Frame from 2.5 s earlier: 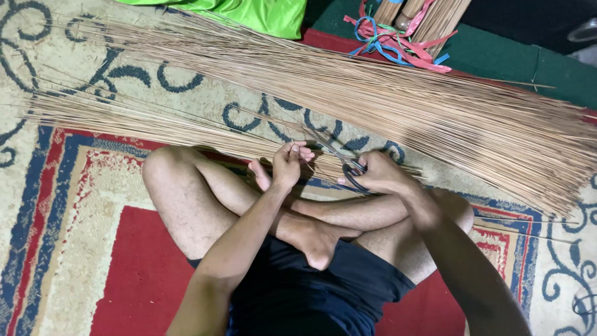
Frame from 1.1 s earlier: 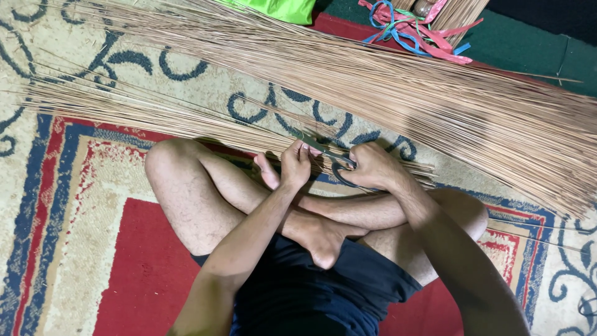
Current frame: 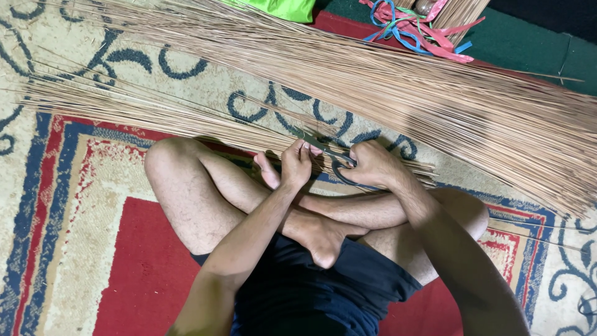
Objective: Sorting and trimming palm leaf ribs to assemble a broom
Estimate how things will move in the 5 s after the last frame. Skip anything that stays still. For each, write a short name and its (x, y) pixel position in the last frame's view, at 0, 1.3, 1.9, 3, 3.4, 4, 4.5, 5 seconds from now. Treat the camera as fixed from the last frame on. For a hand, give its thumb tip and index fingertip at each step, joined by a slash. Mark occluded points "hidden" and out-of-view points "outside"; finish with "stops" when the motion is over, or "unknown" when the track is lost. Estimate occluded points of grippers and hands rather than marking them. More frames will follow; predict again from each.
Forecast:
black-handled scissors: (332, 155) (335, 156) (328, 177) (333, 178) stops
left hand: (307, 143)/(317, 149) (302, 151)/(312, 146) (250, 124)/(258, 115) (253, 145)/(259, 117) (275, 141)/(282, 136) (268, 140)/(272, 135) (272, 137)/(278, 124) (276, 139)/(271, 133)
right hand: (338, 173)/(358, 171) (349, 169)/(354, 157) (356, 175)/(353, 185) (365, 161)/(364, 159) (355, 158)/(355, 155) (355, 157)/(356, 154) (368, 155)/(368, 148) (365, 160)/(366, 155)

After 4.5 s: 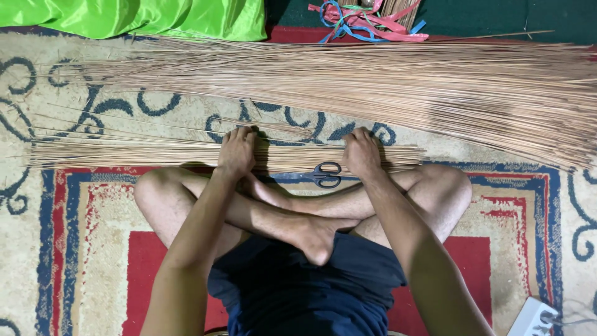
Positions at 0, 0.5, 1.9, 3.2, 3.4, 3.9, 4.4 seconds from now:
left hand: (251, 149)/(254, 136) (256, 150)/(251, 145) (274, 186)/(268, 181) (280, 121)/(279, 120) (256, 94)/(257, 87) (258, 82)/(258, 79) (257, 89)/(258, 78)
right hand: (345, 147)/(344, 141) (345, 152)/(345, 148) (334, 185)/(338, 181) (325, 103)/(327, 96) (318, 90)/(320, 81) (316, 84)/(315, 77) (322, 84)/(323, 80)

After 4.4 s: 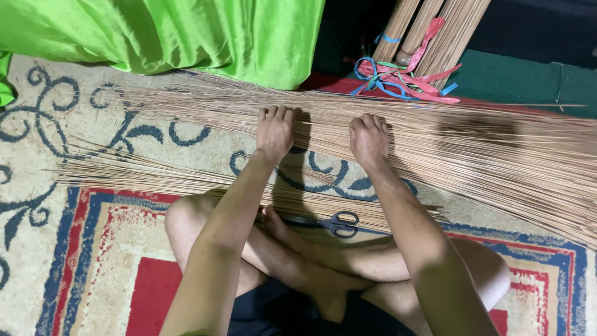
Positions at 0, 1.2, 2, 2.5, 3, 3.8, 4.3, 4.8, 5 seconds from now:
thin palm leaf rib: hidden (308, 180) (283, 186) (282, 186) (277, 184) (270, 179) (273, 180) (267, 181) (267, 180)
left hand: (287, 131)/(289, 121) (273, 179)/(271, 177) (276, 187)/(278, 187) (270, 189)/(272, 186) (266, 188)/(271, 185) (267, 188)/(279, 182) (267, 182)/(270, 179) (267, 182)/(266, 180) (264, 182)/(264, 179)
right hand: (350, 132)/(352, 129) (380, 194)/(380, 190) (467, 180)/(475, 192) (454, 185)/(449, 206) (446, 186)/(454, 206) (437, 214)/(437, 211) (442, 203)/(442, 209) (439, 205)/(437, 207) (437, 206)/(433, 207)

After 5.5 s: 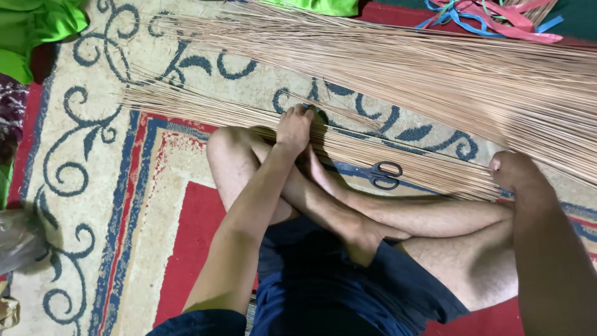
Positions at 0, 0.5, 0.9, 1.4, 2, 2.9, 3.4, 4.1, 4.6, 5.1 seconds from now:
thin palm leaf rib: (311, 124) (313, 122) (318, 116) (327, 120) (327, 120) (321, 131) (320, 127) (319, 128) (311, 128) hidden
left hand: (300, 128)/(308, 118) (303, 127)/(306, 115) (308, 123)/(307, 111) (316, 126)/(320, 122) (315, 127)/(320, 124) (314, 134)/(315, 132) (311, 131)/(313, 125) (316, 132)/(315, 127) (308, 132)/(305, 124) (305, 132)/(304, 125)
right hand: (491, 169)/(493, 171) (496, 175)/(492, 175) (514, 172)/(507, 163) (540, 153)/(537, 153) (542, 147)/(543, 149) (500, 178)/(509, 181) (508, 169)/(500, 166) (492, 176)/(490, 164) (481, 171)/(471, 169) (481, 170)/(474, 166)

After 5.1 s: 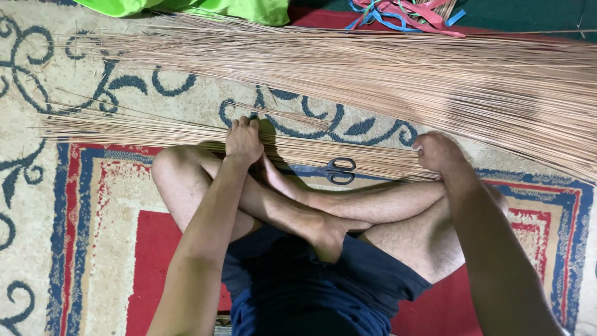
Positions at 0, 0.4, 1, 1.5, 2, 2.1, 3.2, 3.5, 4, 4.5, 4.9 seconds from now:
left hand: (256, 139)/(253, 132) (258, 122)/(259, 116) (261, 101)/(259, 99) (253, 102)/(260, 95) (252, 103)/(255, 101) (253, 104)/(255, 102) (254, 120)/(260, 114) (259, 120)/(264, 116) (225, 118)/(222, 107) (230, 118)/(230, 107) (248, 108)/(251, 97)
right hand: (421, 151)/(415, 148) (381, 134)/(379, 130) (346, 134)/(347, 130) (344, 135)/(347, 126) (345, 136)/(348, 127) (344, 136)/(348, 127) (329, 122)/(327, 109) (322, 126)/(317, 122) (339, 131)/(341, 119) (334, 133)/(336, 118) (339, 110)/(340, 100)

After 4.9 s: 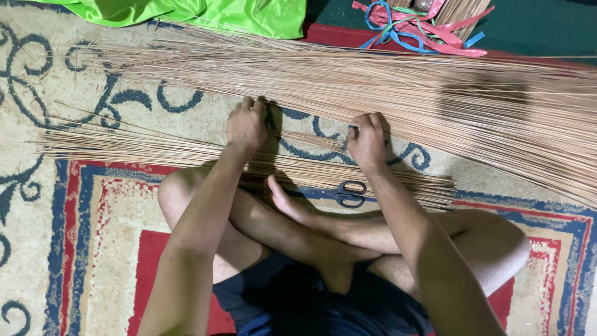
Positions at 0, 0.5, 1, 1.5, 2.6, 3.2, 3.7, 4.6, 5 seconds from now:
thin palm leaf rib: hidden hidden hidden (311, 131) (311, 150) (284, 144) (278, 143) stops
left hand: (257, 124)/(260, 112) (286, 95)/(289, 94) (287, 90)/(288, 86) (282, 132)/(285, 131) (283, 152)/(281, 152) (292, 148)/(296, 147) (297, 150)/(302, 150) (289, 150)/(294, 147) (295, 149)/(293, 145)
right hand: (352, 131)/(354, 121) (351, 118)/(355, 108) (353, 117)/(357, 107) (358, 140)/(357, 137) (384, 159)/(384, 155) (457, 178)/(451, 175) stops

